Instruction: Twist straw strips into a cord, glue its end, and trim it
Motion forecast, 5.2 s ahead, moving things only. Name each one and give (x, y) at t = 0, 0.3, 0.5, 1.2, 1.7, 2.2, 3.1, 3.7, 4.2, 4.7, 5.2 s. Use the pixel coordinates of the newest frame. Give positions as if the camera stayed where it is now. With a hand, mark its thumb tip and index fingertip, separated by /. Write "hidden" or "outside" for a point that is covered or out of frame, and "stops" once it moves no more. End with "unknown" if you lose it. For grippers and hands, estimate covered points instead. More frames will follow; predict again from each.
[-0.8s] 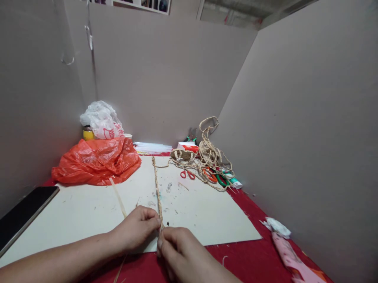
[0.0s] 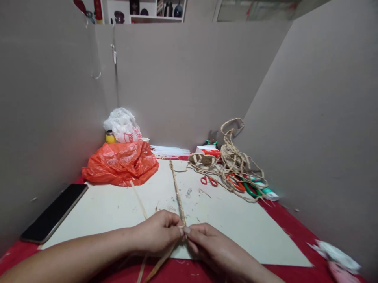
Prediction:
flat straw strip: (141, 204) (141, 204) (141, 204) (141, 204) (141, 204) (141, 204) (141, 204) (141, 204) (140, 223) (146, 240) (172, 261)
left hand: (188, 233)/(181, 240) (178, 232)/(173, 246) (177, 257)/(177, 256) (183, 233)/(183, 246) (187, 231)/(178, 236) (187, 229)/(180, 239) (184, 234)/(179, 240) (191, 279)/(179, 282) (132, 186)/(130, 186) (172, 207)/(167, 198) (193, 231)/(184, 228)
right hand: (179, 227)/(193, 251) (183, 231)/(184, 247) (181, 228)/(194, 249) (182, 231)/(184, 244) (181, 233)/(184, 250) (180, 247)/(177, 262) (183, 234)/(195, 250) (183, 227)/(183, 240) (184, 231)/(184, 243) (186, 231)/(182, 239) (188, 228)/(188, 239)

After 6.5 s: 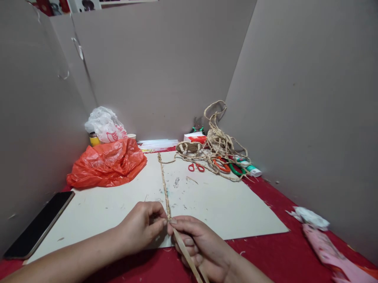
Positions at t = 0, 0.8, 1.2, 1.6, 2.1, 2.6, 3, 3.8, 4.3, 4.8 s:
left hand: (164, 222)/(167, 229) (170, 220)/(165, 224) (172, 226)/(164, 227) (170, 223)/(165, 224) (168, 219)/(163, 222) (169, 224)/(166, 227) (170, 218)/(162, 231) (163, 218)/(164, 219) (161, 224)/(166, 217) (161, 233)/(169, 208)
right hand: (171, 224)/(173, 231) (164, 225)/(169, 240) (177, 233)/(181, 250) (160, 261)/(163, 276) (163, 215)/(163, 232) (167, 224)/(167, 236) (166, 222)/(167, 238) (165, 223)/(166, 241) (162, 224)/(167, 241) (163, 224)/(177, 237)

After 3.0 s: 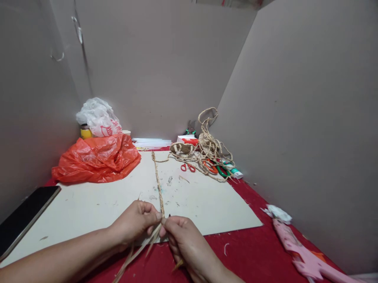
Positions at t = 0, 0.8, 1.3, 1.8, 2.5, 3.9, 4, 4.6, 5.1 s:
left hand: (167, 214)/(158, 226) (159, 214)/(160, 215) (158, 220)/(162, 213) (157, 228)/(167, 204) (156, 213)/(159, 204) (168, 220)/(158, 229) (166, 220)/(161, 231) (166, 222)/(162, 233) (170, 221)/(161, 227)
right hand: (162, 218)/(163, 233) (161, 219)/(162, 236) (159, 220)/(163, 236) (161, 219)/(173, 232) (163, 219)/(167, 231) (163, 222)/(172, 236) (165, 225)/(169, 239) (165, 234)/(164, 247) (173, 215)/(168, 206)

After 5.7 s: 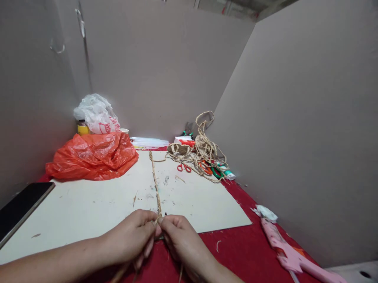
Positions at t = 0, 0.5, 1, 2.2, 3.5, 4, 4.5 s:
left hand: (160, 225)/(164, 239) (157, 218)/(159, 223) (161, 223)/(162, 236) (171, 224)/(161, 230) (158, 221)/(162, 227) (167, 220)/(158, 235) (165, 215)/(156, 231)
right hand: (157, 215)/(162, 235) (160, 220)/(161, 229) (160, 224)/(164, 239) (171, 214)/(167, 214) (161, 220)/(161, 235) (160, 226)/(157, 246) (190, 203)/(184, 204)

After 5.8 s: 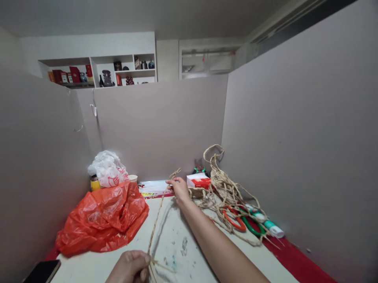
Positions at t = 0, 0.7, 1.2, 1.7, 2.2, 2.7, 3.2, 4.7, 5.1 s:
braided straw cord: (159, 212) (171, 197) (162, 200) (163, 206) (166, 208) (163, 206) (163, 205) (167, 196) (170, 200)
left hand: (152, 254)/(144, 274) (159, 212)/(155, 223) (165, 197)/(163, 199) (165, 199)/(163, 204) (169, 199)/(164, 205) (166, 195)/(161, 202) (166, 195)/(161, 202) (159, 199)/(156, 207) (168, 202)/(166, 209)
right hand: (168, 177)/(168, 177) (190, 168)/(191, 172) (166, 200)/(161, 194) (170, 213)/(163, 206) (168, 209)/(164, 210) (166, 214)/(165, 217) (166, 215)/(167, 215) (210, 171)/(210, 165) (175, 200)/(178, 206)

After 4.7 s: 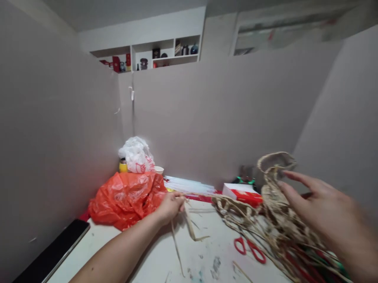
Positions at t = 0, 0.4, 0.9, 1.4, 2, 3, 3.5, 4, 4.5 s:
braided straw cord: (198, 196) (201, 202) (213, 206) (217, 204) (218, 201) (222, 200) (220, 199) (214, 199) (206, 197)
left hand: (187, 196)/(182, 204) (200, 204)/(195, 211) (218, 215)/(216, 223) (216, 209)/(217, 217) (215, 204)/(217, 210) (219, 208)/(219, 215) (215, 202)/(215, 208) (204, 207)/(213, 208) (201, 207)/(206, 214)
right hand: (273, 181)/(272, 173) (207, 203)/(210, 211) (213, 203)/(219, 206) (224, 206)/(223, 204) (232, 205)/(231, 203) (232, 202)/(227, 202) (228, 199)/(225, 201) (216, 196)/(213, 199) (208, 202)/(203, 201)

